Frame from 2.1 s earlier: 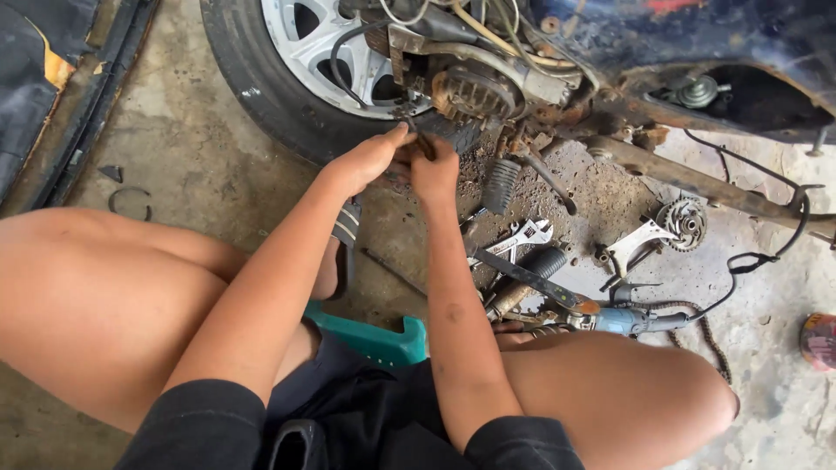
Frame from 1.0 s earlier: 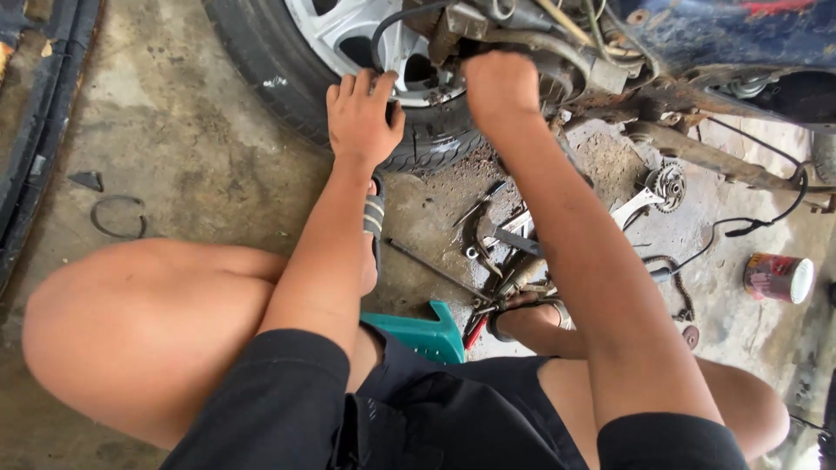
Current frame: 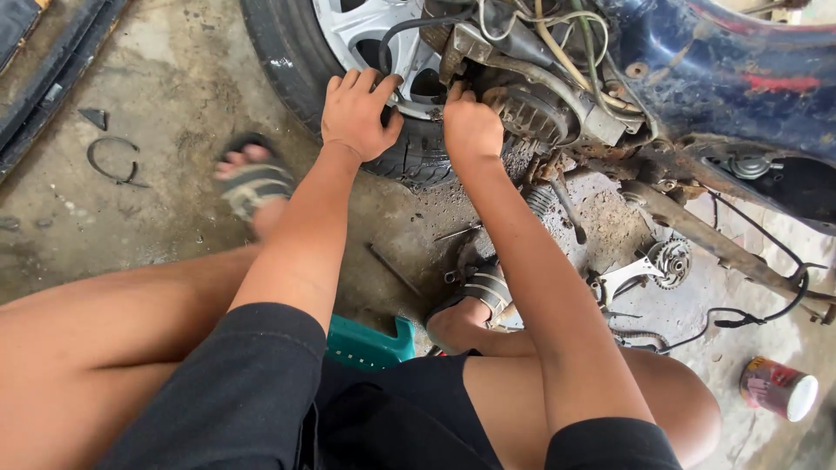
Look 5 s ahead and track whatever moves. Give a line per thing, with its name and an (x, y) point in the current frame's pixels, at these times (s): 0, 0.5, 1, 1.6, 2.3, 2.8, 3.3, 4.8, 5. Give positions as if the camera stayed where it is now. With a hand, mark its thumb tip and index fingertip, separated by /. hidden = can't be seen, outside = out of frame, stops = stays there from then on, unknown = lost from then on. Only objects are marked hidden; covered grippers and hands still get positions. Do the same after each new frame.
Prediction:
small screwdriver with brown handle: (460, 89) (457, 99) (477, 126) (464, 119) (460, 127) (465, 133) (457, 107) (447, 87) (442, 83)
right hand: (467, 125)/(462, 84) (481, 152)/(464, 153) (474, 125)/(469, 147) (459, 100)/(450, 110) (464, 116)/(446, 122) (465, 121)/(451, 121) (455, 98)/(437, 104) (448, 80)/(437, 86) (446, 79)/(432, 82)

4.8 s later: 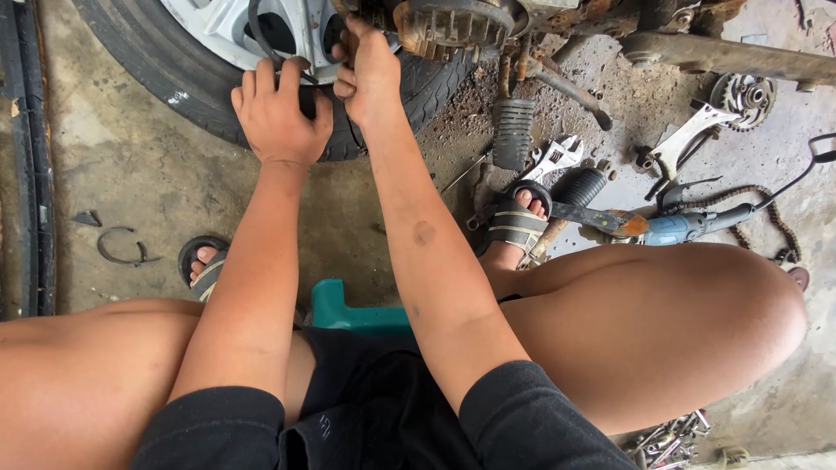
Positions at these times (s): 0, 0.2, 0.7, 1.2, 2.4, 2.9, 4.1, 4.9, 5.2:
small screwdriver with brown handle: (354, 29) (350, 26) (364, 61) (365, 37) (369, 68) (372, 39) (370, 43) (371, 44) (371, 27)
right hand: (350, 20)/(343, 34) (351, 18)/(338, 30) (356, 58)/(343, 79) (358, 29)/(343, 54) (360, 65)/(349, 85) (367, 31)/(357, 59) (365, 39)/(358, 64) (376, 43)/(361, 71) (369, 24)/(354, 42)

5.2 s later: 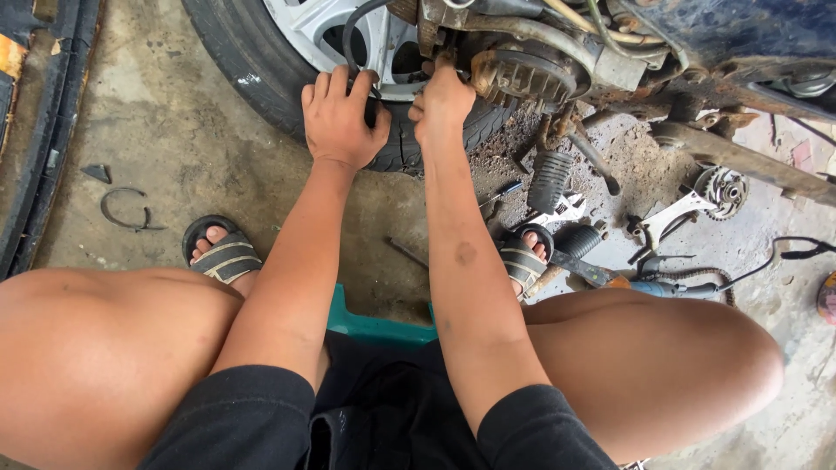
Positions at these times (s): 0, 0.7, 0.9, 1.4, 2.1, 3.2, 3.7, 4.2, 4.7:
small screwdriver with brown handle: (445, 60) (445, 71) (447, 53) (447, 59) (435, 86) (443, 85) (437, 97) (431, 91) (433, 98)
right hand: (444, 57)/(427, 69) (446, 68)/(421, 84) (445, 51)/(426, 59) (450, 53)/(431, 88) (436, 80)/(425, 92) (448, 82)/(431, 106) (436, 97)/(423, 109) (435, 88)/(431, 99) (434, 87)/(431, 92)

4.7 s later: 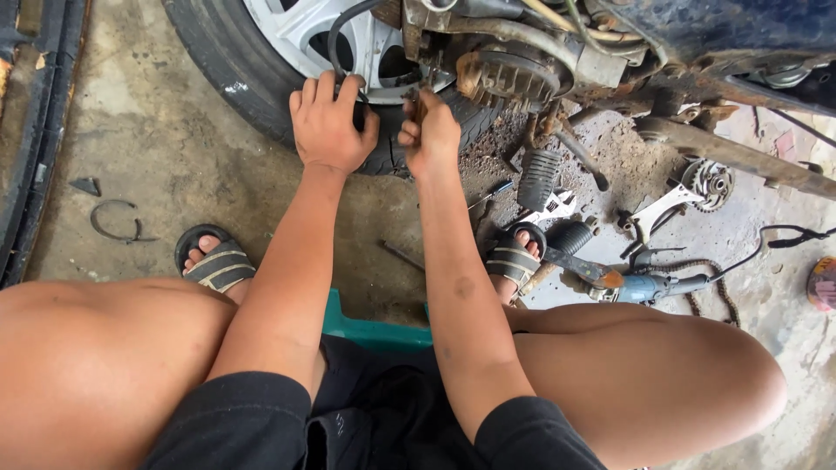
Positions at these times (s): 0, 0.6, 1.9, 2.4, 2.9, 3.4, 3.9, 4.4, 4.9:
small screwdriver with brown handle: (422, 99) (431, 106) (420, 99) (421, 83) (433, 87) (436, 77) (423, 77) (429, 75) (422, 76)
right hand: (423, 89)/(420, 93) (431, 101)/(428, 108) (417, 102)/(403, 115) (417, 82)/(406, 100) (429, 82)/(414, 110) (431, 74)/(416, 97) (422, 71)/(411, 85) (423, 74)/(408, 99) (424, 64)/(409, 88)

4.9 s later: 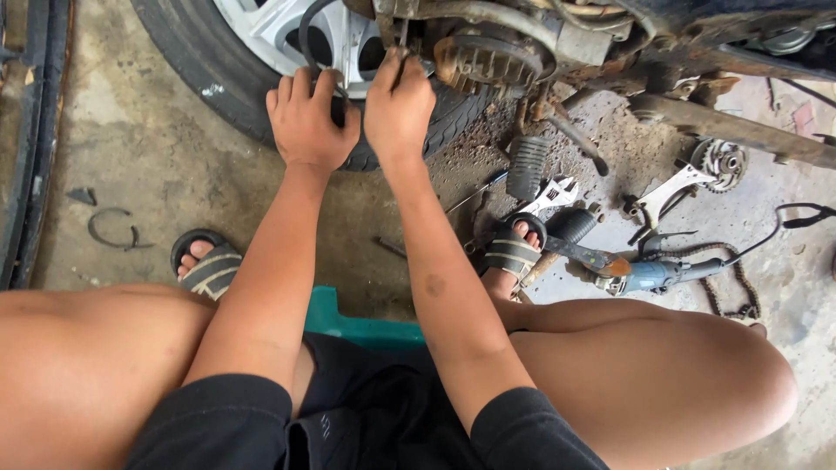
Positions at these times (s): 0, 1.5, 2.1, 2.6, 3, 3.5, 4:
small screwdriver with brown handle: (400, 63) (401, 70) (430, 87) (423, 92) (415, 82) (420, 91) (420, 84)
right hand: (400, 50)/(388, 76) (390, 78)/(386, 95) (424, 91)/(426, 92) (418, 92)/(418, 92) (411, 90)/(414, 93) (416, 95)/(418, 90) (416, 85)/(411, 97)

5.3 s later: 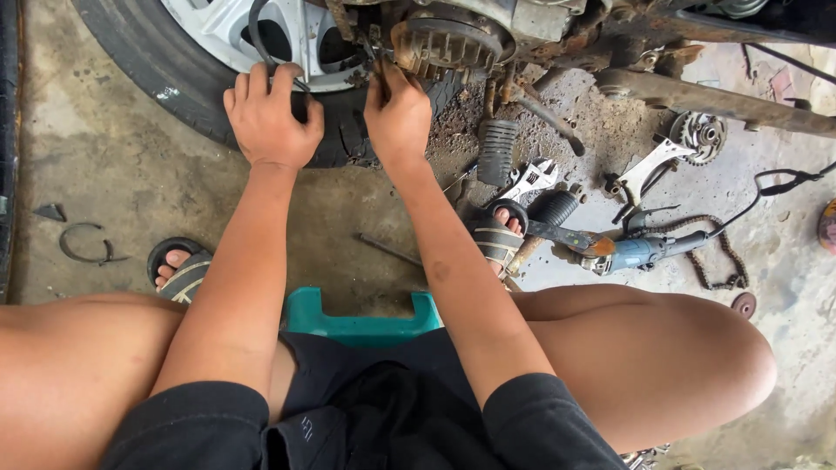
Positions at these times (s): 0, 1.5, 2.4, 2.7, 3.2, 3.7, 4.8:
small screwdriver with brown handle: (381, 76) (373, 67) (392, 108) (387, 79) (377, 62) (381, 81) (378, 86)
right hand: (375, 79)/(379, 60) (379, 93)/(383, 79) (390, 116)/(394, 107) (382, 77)/(379, 65) (369, 59)/(358, 75) (373, 69)/(364, 72) (370, 82)/(375, 87)

